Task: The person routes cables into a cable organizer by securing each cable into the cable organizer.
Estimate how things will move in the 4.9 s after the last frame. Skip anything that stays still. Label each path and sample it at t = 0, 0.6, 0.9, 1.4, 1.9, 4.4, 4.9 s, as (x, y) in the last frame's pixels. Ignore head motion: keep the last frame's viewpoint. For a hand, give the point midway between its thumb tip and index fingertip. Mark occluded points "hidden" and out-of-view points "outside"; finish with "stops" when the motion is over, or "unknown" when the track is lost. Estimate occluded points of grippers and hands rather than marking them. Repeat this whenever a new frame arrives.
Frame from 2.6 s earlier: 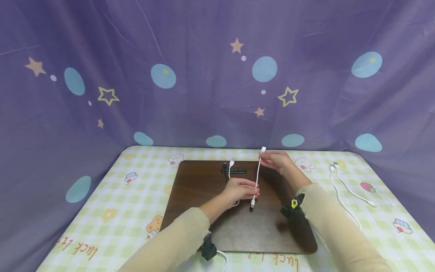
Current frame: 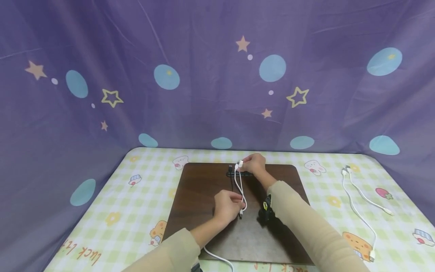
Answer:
short white USB cable: (242, 189) (243, 194) (243, 198) stops
left hand: (239, 201) (238, 195) (240, 189) (249, 186) (257, 187) (297, 188) (296, 186)
right hand: (235, 166) (242, 164) (252, 162) (277, 161) (306, 164) unknown

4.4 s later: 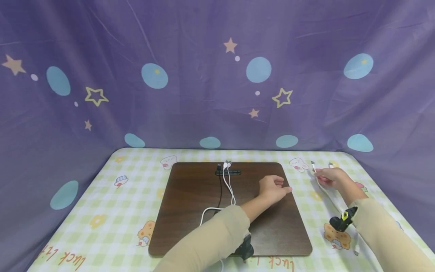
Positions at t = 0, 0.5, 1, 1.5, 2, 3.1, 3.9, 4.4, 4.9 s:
long white USB cable: hidden hidden (317, 207) (309, 203) (305, 201) (275, 200) (246, 199) (240, 201) (235, 202)
left hand: (283, 184) (281, 182) (290, 181) (304, 194) (308, 204) (280, 209) (249, 208) (242, 214) (235, 216)

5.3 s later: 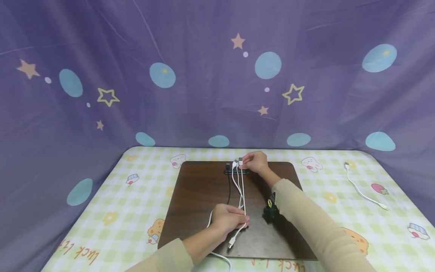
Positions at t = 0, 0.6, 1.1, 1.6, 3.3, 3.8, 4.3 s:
short white USB cable: (362, 194) (362, 194) (362, 194) (362, 194) (348, 167) (349, 177) (350, 187)
left hand: (243, 217) (244, 217) (241, 209) (247, 200) (286, 191) (290, 192) (297, 191)
right hand: (236, 164) (237, 163) (244, 160) (263, 159) (341, 171) unknown

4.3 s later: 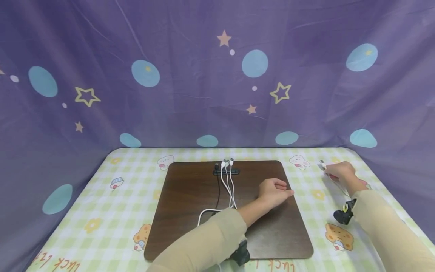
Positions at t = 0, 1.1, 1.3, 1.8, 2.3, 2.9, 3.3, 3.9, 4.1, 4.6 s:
short white USB cable: (336, 185) (322, 200) (317, 199) (300, 188) (294, 183) (277, 183) (261, 184) (248, 184) (246, 186) (239, 190)
left hand: (285, 189) (295, 189) (295, 190) (300, 194) (293, 195) (274, 194) (258, 192) (244, 196) (243, 198) (237, 203)
right hand: (321, 172) (309, 171) (306, 170) (296, 165) (292, 159) (274, 158) (258, 157) (240, 158) (239, 160) (233, 163)

